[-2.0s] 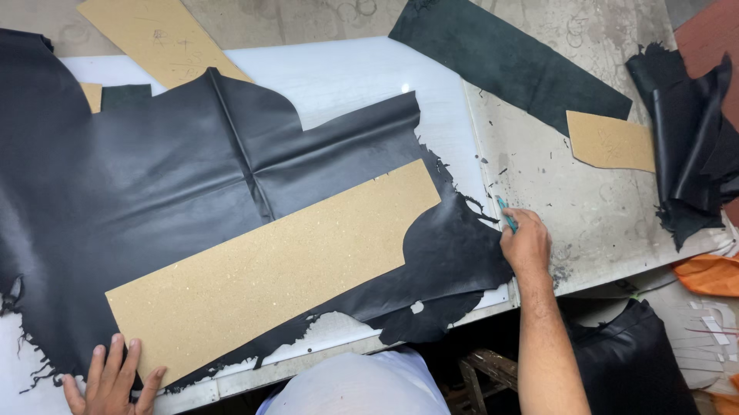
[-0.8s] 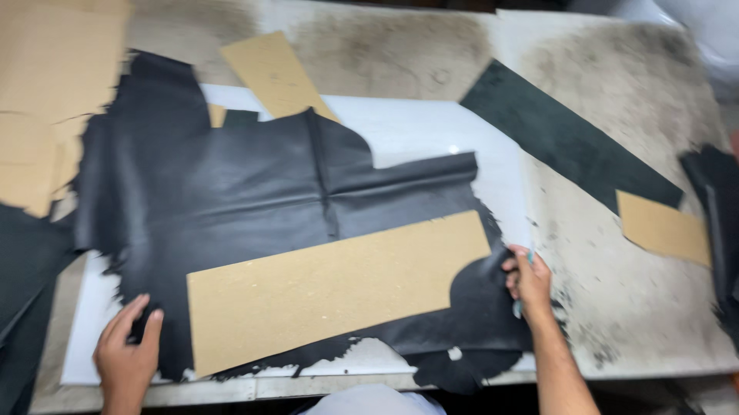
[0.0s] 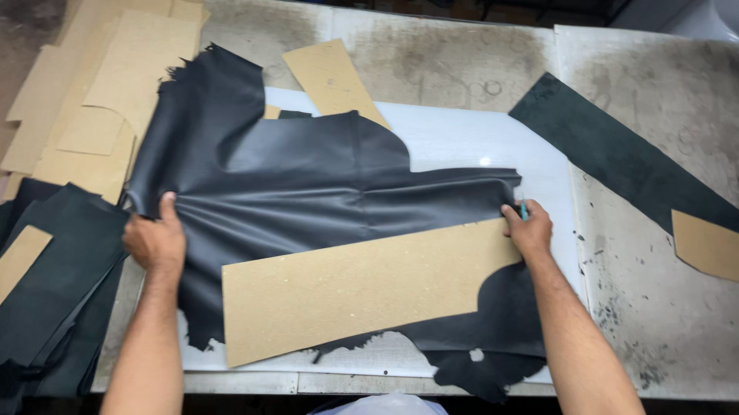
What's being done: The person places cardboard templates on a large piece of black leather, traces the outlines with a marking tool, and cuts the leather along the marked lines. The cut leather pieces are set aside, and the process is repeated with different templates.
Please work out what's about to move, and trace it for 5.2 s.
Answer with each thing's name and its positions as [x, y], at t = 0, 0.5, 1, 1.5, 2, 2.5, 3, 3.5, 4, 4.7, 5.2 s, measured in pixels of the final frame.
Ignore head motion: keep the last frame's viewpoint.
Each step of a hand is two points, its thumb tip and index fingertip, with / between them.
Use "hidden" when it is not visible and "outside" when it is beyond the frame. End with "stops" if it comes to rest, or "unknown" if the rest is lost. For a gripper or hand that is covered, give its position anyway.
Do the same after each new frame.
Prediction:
large black leather hide: [318, 207] [301, 201] [282, 193] [282, 193] [282, 193] [282, 193] [282, 193] [282, 193] [282, 193] [282, 193] [289, 188]
long cardboard template: [364, 288] [364, 288] [308, 258] [322, 257] [335, 259] [349, 254] stops
small curved cardboard template: [708, 246] [708, 246] [708, 246] [711, 237] [707, 259] [694, 286] [514, 318] [480, 306] [462, 301] stops
teal cutting knife: [523, 212] [566, 257] [732, 312] [695, 250] [720, 301] outside [584, 374] [570, 327] [548, 328] [544, 338] [575, 311]
right hand: [502, 205]/[514, 205] [557, 241]/[547, 233] [705, 291]/[717, 280] [664, 241]/[707, 239] [701, 293]/[716, 284] [731, 346]/[738, 337] [586, 329]/[568, 306] [541, 324]/[541, 305] [522, 323]/[526, 302] [519, 335]/[529, 351] [540, 308]/[551, 301]

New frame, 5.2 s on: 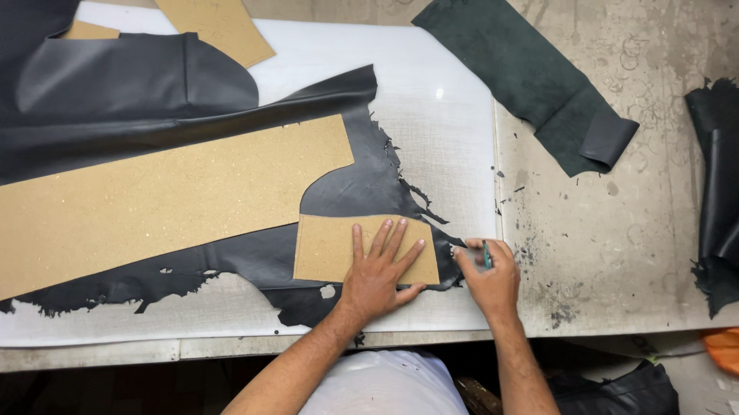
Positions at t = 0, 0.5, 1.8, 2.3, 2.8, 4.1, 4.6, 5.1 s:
small curved cardboard template: [365, 249] [368, 252] [374, 249] [376, 249] [376, 248] [385, 246] [381, 250] [382, 251]
teal cutting knife: [486, 255] [455, 225] [461, 228] [454, 201] [471, 287] stops
left hand: [423, 286]/[422, 239] [424, 290]/[425, 245] [432, 288]/[433, 240] [433, 287]/[432, 242] [429, 270]/[434, 237] [313, 287]/[315, 273] [312, 290]/[313, 279] [316, 293]/[317, 280]
right hand: [451, 254]/[465, 246] [444, 223]/[451, 225] [437, 231]/[443, 223] [442, 201]/[444, 194] [447, 287]/[451, 270] [455, 283]/[455, 267] stops

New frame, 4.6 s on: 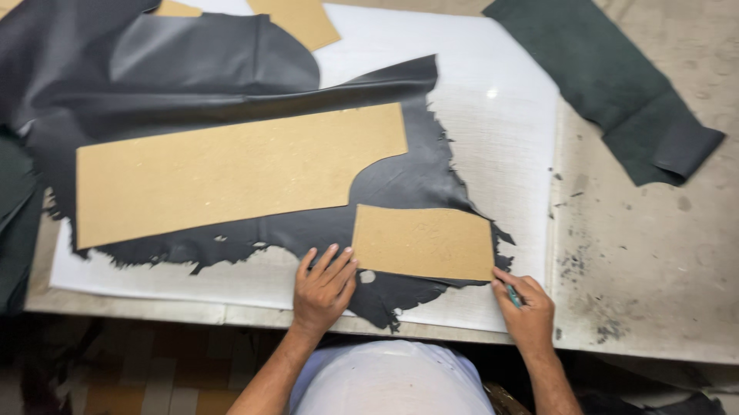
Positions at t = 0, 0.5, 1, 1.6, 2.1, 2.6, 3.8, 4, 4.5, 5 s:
small curved cardboard template: [423, 242] [424, 243] [427, 241] [428, 245] [428, 245] [447, 250] [434, 253] [433, 250] [428, 248] [423, 249]
teal cutting knife: [513, 294] [512, 293] [414, 224] [463, 247] [504, 267] hidden hidden [585, 298] [502, 245] [515, 268]
left hand: [352, 273]/[354, 263] [355, 276]/[358, 264] [413, 273]/[404, 240] [419, 277]/[405, 242] [393, 246]/[397, 242] [430, 220]/[470, 232] [432, 225]/[459, 230] [424, 224]/[459, 230] [416, 231]/[476, 229] [411, 230]/[475, 226]
right hand: [495, 284]/[496, 269] [494, 285]/[496, 272] [419, 230]/[413, 215] [456, 221]/[438, 209] [492, 271]/[495, 256] [358, 228]/[373, 220] [439, 289]/[423, 275] [522, 293]/[507, 280] [494, 248]/[498, 227] [494, 268]/[493, 251]

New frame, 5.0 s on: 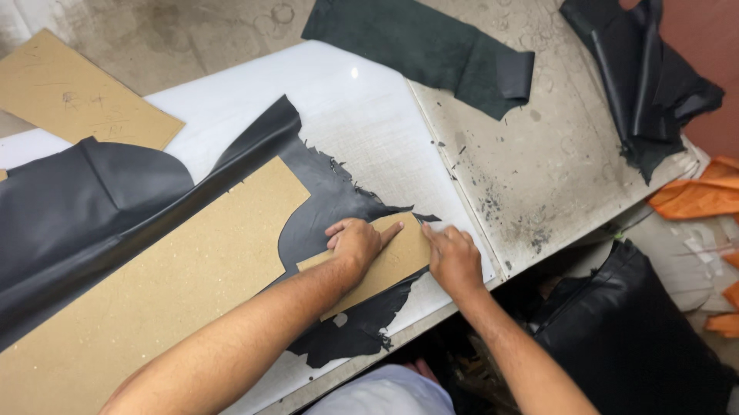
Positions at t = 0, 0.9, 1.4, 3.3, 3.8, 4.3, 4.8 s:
small curved cardboard template: [372, 263] [382, 270] outside hidden hidden hidden [439, 245]
teal cutting knife: [451, 235] [485, 254] [438, 223] [464, 214] [492, 248] [505, 241] [502, 251]
small black leather panel: hidden hidden [373, 258] [386, 252] [407, 249] [423, 246] [494, 202]
left hand: [353, 253]/[402, 219] [361, 287]/[344, 263] outside outside unknown
right hand: [435, 245]/[427, 232] [448, 237]/[457, 223] [418, 219]/[435, 224] [443, 214]/[454, 207] [484, 222]/[482, 217] [488, 218]/[491, 218] [497, 218]/[488, 223]

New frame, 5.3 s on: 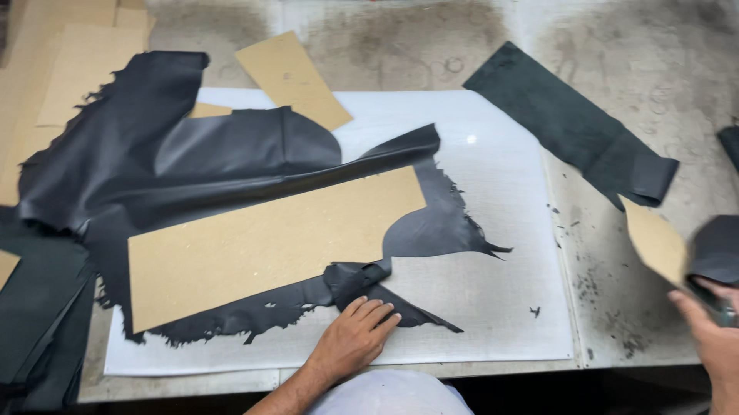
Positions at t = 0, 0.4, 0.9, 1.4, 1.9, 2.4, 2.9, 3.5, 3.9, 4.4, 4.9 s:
large black leather hide: [254, 190] [249, 192] [248, 196] [250, 192] [246, 192] [254, 188] [289, 191] [280, 201] stops
long cardboard template: [271, 248] [271, 248] [271, 248] [271, 248] [271, 248] [271, 248] [271, 248] [416, 228] [625, 139] [474, 145] [398, 253]
small curved cardboard template: [658, 244] [615, 251] stops
teal cutting knife: [520, 325] [471, 317] [609, 295] [421, 329] [448, 338] [489, 231] [542, 256] [517, 249] [665, 310] [573, 290] [502, 275]
small black leather panel: [716, 254] [613, 271] stops
ragged black leather scrap: [416, 314] [437, 317] [435, 301] [435, 301] [435, 301] hidden hidden hidden hidden hidden hidden
left hand: [382, 336]/[400, 319] [411, 321]/[421, 303] [336, 299]/[338, 289] [394, 309]/[380, 310] [392, 323]/[388, 307] [376, 330]/[385, 321] [378, 326]/[386, 306] [241, 248]/[215, 223] [353, 260]/[313, 226] [377, 297]/[360, 253] [192, 335]/[161, 311]
right hand: [676, 299]/[695, 292] [447, 322]/[456, 299] [580, 299]/[596, 287] [415, 336]/[414, 314] [460, 373]/[455, 354] [474, 235]/[492, 231] [523, 259]/[532, 253] [492, 241]/[494, 249] [712, 301]/[691, 325] [611, 256]/[609, 265] [472, 261]/[474, 254]

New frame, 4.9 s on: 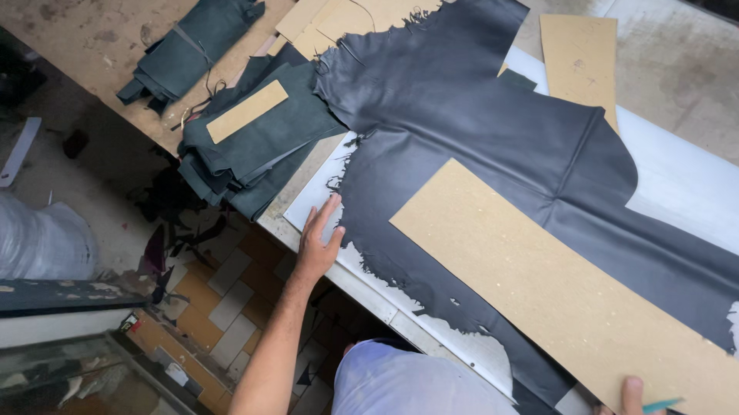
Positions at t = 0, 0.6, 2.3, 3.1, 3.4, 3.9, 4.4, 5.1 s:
long cardboard template: [566, 300] [495, 271] [587, 382] [485, 260] [489, 260] [483, 259] [471, 257] [456, 253]
teal cutting knife: [661, 406] [685, 388] [678, 374] [682, 389] [683, 395] [692, 403] [692, 404] [576, 247]
left hand: [348, 233]/[343, 199] [349, 236]/[353, 226] unknown
right hand: [634, 365]/[636, 359] [659, 374]/[678, 368] [653, 377]/[679, 373] unknown

